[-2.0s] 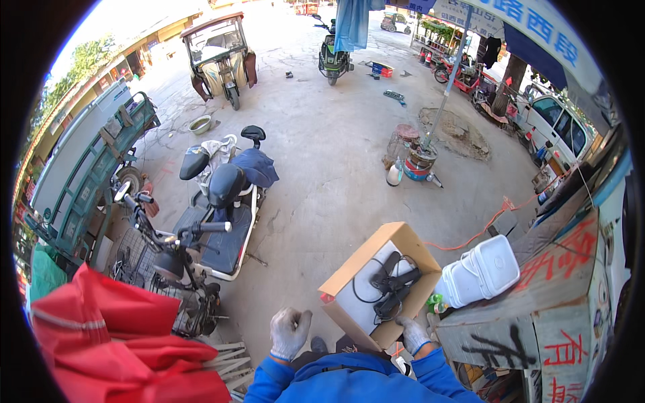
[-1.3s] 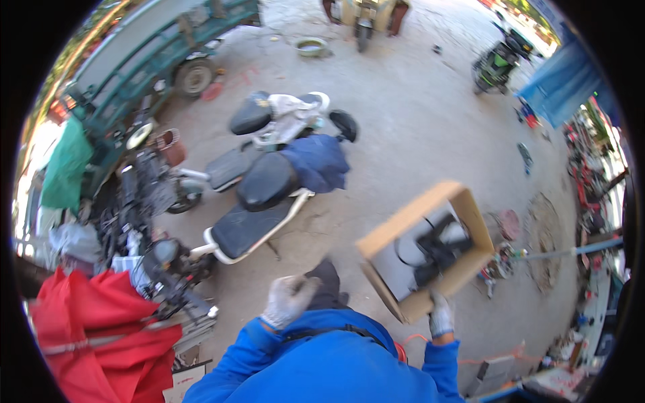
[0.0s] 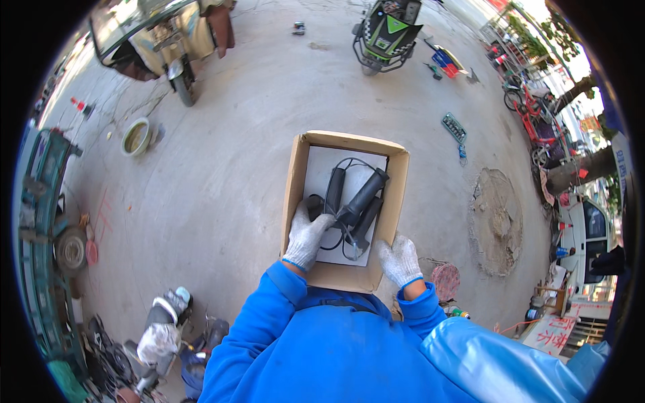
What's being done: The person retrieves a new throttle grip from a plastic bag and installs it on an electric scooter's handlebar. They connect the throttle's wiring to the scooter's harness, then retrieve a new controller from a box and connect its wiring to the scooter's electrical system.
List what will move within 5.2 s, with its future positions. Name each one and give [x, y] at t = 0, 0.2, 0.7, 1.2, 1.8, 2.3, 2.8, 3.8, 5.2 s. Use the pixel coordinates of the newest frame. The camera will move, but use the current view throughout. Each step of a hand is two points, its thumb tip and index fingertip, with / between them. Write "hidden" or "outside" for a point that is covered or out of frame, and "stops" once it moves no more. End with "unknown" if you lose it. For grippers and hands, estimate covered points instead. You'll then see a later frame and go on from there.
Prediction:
open cardboard box: [345, 212] [361, 174] [343, 123] [300, 39] [326, 20] [325, 13] [325, 10] [325, 34] [303, 99]
black throttle grip with cable and white plug: [363, 198] [377, 161] [362, 92] [326, 28] [342, 4] outside outside outside [338, 9]
black throttle grip with switch housing: [332, 196] [353, 164] [346, 108] [307, 43] [328, 14] [330, 4] outside outside outside
plain black rubber grip: [367, 219] hidden hidden hidden hidden hidden hidden hidden [327, 20]
left hand: [332, 217]/[319, 203] [339, 161]/[338, 155] [352, 91]/[334, 86] [319, 24]/[315, 28] outside/[336, 5] outside outside outside outside
right hand: [379, 242]/[384, 239] [388, 189]/[393, 189] [366, 113]/[372, 120] [336, 32]/[339, 37] [338, 13]/[341, 20] [336, 5]/[336, 13] outside/[334, 4] [324, 7]/[324, 10] [316, 31]/[315, 32]

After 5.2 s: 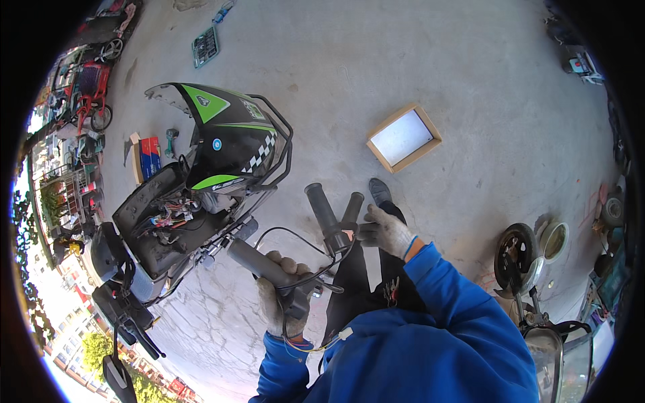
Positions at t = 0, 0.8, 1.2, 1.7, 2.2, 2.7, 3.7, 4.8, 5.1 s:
black throttle grip with cable and white plug: [326, 217] [472, 216] [472, 189] [493, 187] [485, 266] [432, 259] [365, 288] [325, 358] [313, 378]
black throttle grip with switch housing: [267, 270] [354, 184] [385, 142] [411, 140] stops
plain black rubber grip: [352, 210] [391, 180] [395, 143] [400, 136] stops
left hand: [256, 284]/[273, 254] [367, 184]/[369, 187] [405, 140]/[399, 141] [404, 171]/[404, 182] [339, 189]/[354, 183] [209, 357]/[210, 335] [166, 376]/[164, 361] [174, 370]/[161, 336] [220, 363]/[227, 327]
right hand: [372, 205]/[362, 215] [468, 206]/[464, 202] [465, 184]/[465, 180] [488, 184]/[485, 174] [474, 267]/[471, 250] [414, 262]/[408, 243] [355, 299]/[333, 256] [301, 361]/[306, 345] [291, 383]/[289, 358]

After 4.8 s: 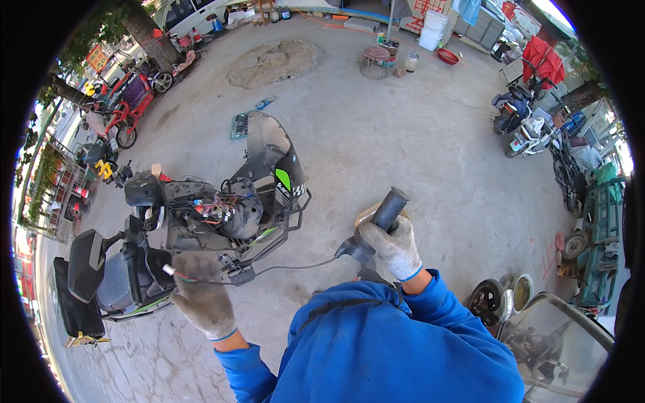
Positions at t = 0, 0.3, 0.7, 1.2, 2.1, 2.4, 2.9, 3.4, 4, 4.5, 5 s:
black throttle grip with cable and white plug: [378, 222] [378, 217] [389, 233] [377, 221] [366, 225] [366, 242] [379, 260] [381, 269] [366, 264] [367, 256] [375, 227]
left hand: [172, 299]/[183, 257] [252, 287]/[276, 251] [331, 269]/[325, 239] [376, 234]/[367, 214] [365, 237]/[355, 209] [376, 244]/[366, 219] [333, 232]/[339, 237] [320, 222]/[330, 229] [371, 252]/[368, 257] [372, 246]/[364, 248] [370, 238]/[357, 236]
right hand: [362, 226]/[361, 227] [366, 217]/[355, 221] [372, 234]/[369, 235] [373, 216]/[378, 207] [405, 215]/[410, 190] [387, 238]/[386, 208] [388, 258]/[390, 249] [386, 267]/[389, 263] [377, 263]/[375, 254] [400, 253]/[402, 254] [405, 272]/[405, 270]

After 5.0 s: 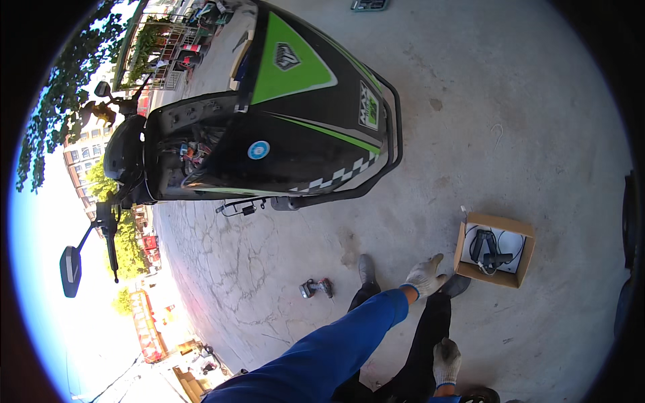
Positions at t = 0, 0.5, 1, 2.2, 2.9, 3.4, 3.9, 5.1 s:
white connector on yellow wires: hidden hidden hidden [185, 181] [183, 187] [176, 192] [164, 186] [181, 195]
white connector on red wires: hidden hidden hidden [247, 176] [201, 179] [225, 174] [256, 162] hidden
left hand: [445, 278]/[438, 254] [328, 320]/[329, 318] [249, 225]/[253, 212] [209, 190]/[217, 189] [207, 193]/[216, 192] [199, 194]/[209, 194] [187, 187]/[198, 185] [205, 204]/[218, 194]
right hand: [438, 345]/[443, 341] [403, 335]/[414, 329] [284, 286]/[293, 277] [243, 177]/[249, 175] [196, 183]/[206, 176] [221, 180]/[228, 168] [248, 166]/[259, 155] [235, 173]/[241, 173]

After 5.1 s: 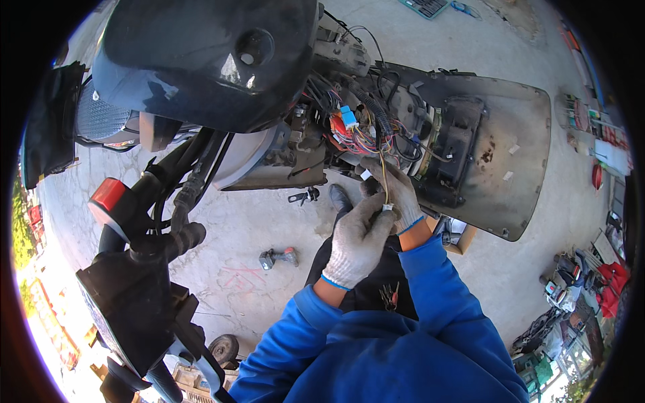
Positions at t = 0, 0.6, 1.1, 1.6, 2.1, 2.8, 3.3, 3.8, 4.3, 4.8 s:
white connector on yellow wires: [388, 207] [369, 205] [382, 204] [399, 181] stops
white connector on blue and multicolored wires: [366, 174] [400, 197] [413, 191] [420, 171] [437, 159] [439, 156] [437, 166] [434, 172] [428, 173] [427, 166]
left hand: [386, 213]/[387, 198] [362, 207]/[365, 192] [373, 207]/[372, 188] [373, 189]/[372, 173] [336, 119]/[334, 127] [336, 118]/[330, 129] [328, 140]/[337, 146] [323, 144]/[345, 144] [314, 152]/[333, 155] [314, 149]/[335, 153]
right hand: [377, 166]/[366, 162] [407, 186]/[385, 173] [400, 187]/[385, 177] [399, 172]/[393, 165] [399, 178]/[392, 170] [395, 185]/[396, 185] [400, 196]/[389, 184] [416, 198]/[387, 177] [426, 195]/[392, 175] [423, 194]/[391, 174]

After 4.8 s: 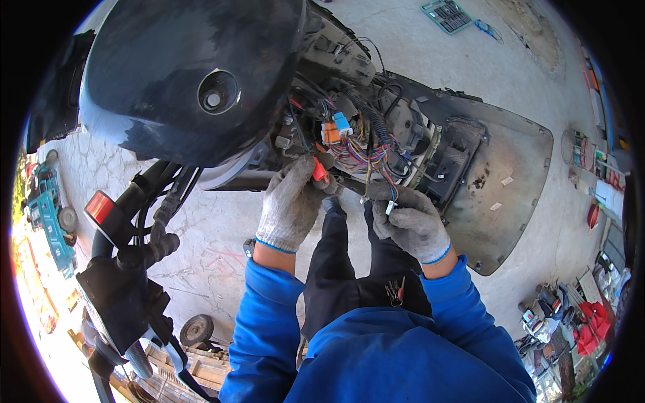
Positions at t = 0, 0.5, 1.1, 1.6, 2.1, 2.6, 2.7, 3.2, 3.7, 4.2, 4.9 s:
white connector on blue and multicolored wires: [391, 207] [379, 219] [396, 221] [396, 220] [395, 215] [391, 214] [391, 214] [386, 214] stops
red connector on black cable: [319, 171] [317, 171] [329, 166] stops
left hand: [299, 159]/[320, 164] [301, 162]/[321, 161] [308, 155]/[337, 151] [312, 159]/[336, 154] [317, 157]/[341, 148] stops
right hand: [399, 218]/[373, 192] [381, 229]/[363, 210] [401, 233]/[381, 220] [401, 231]/[381, 218] [401, 226]/[381, 210] [396, 223]/[376, 207] [395, 224]/[376, 208] [387, 221]/[373, 209] stops

